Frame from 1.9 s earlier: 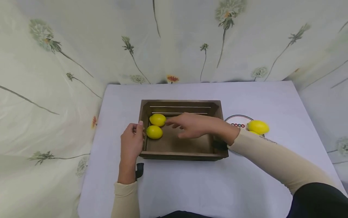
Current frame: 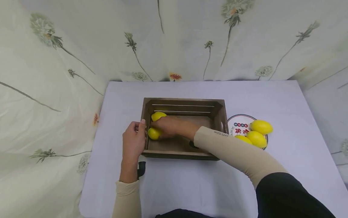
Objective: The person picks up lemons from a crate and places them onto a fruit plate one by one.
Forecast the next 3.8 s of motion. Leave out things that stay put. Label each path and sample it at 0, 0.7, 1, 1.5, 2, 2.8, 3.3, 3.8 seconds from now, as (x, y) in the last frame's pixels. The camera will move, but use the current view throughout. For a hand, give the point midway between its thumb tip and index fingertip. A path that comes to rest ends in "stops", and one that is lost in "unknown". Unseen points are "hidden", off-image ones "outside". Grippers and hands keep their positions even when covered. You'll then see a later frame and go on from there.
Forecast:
yellow lemon: (155, 133) (155, 134) (155, 133) (159, 131) (162, 133) (175, 132) (185, 135) (200, 141)
right hand: (163, 133) (163, 134) (163, 133) (166, 131) (170, 133) (180, 132) (189, 136) (204, 140)

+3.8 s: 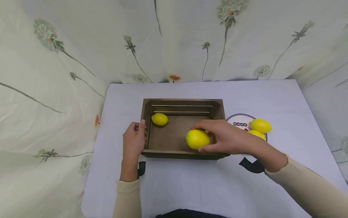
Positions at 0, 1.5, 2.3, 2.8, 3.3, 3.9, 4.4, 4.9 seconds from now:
yellow lemon: (197, 139) (244, 129) (241, 122) (235, 124) (235, 125) (236, 126) (237, 125) (238, 123)
right hand: (202, 139) (247, 129) (242, 123) (238, 125) (238, 125) (239, 125) stops

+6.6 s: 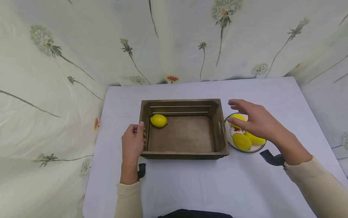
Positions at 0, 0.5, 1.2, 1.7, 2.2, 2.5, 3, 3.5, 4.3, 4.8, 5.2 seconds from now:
right hand: (233, 112) (212, 112) (182, 117) (167, 119) (163, 119) (163, 121) (164, 122) (164, 124) stops

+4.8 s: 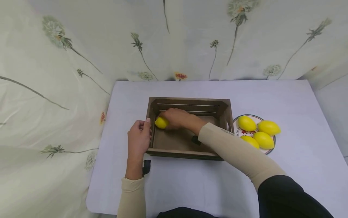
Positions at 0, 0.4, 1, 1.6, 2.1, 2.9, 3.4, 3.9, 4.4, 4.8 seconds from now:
yellow lemon: (162, 122) (161, 123) (163, 125) (169, 131) (182, 135) (212, 138) (241, 128) (253, 126) (244, 128) (242, 129)
right hand: (170, 123) (170, 123) (171, 125) (176, 131) (187, 136) (217, 139) (244, 130) (257, 127) (248, 129) (245, 130)

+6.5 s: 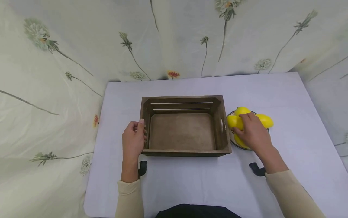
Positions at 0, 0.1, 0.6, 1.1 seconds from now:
right hand: (242, 123) (243, 123) (249, 125) (255, 125)

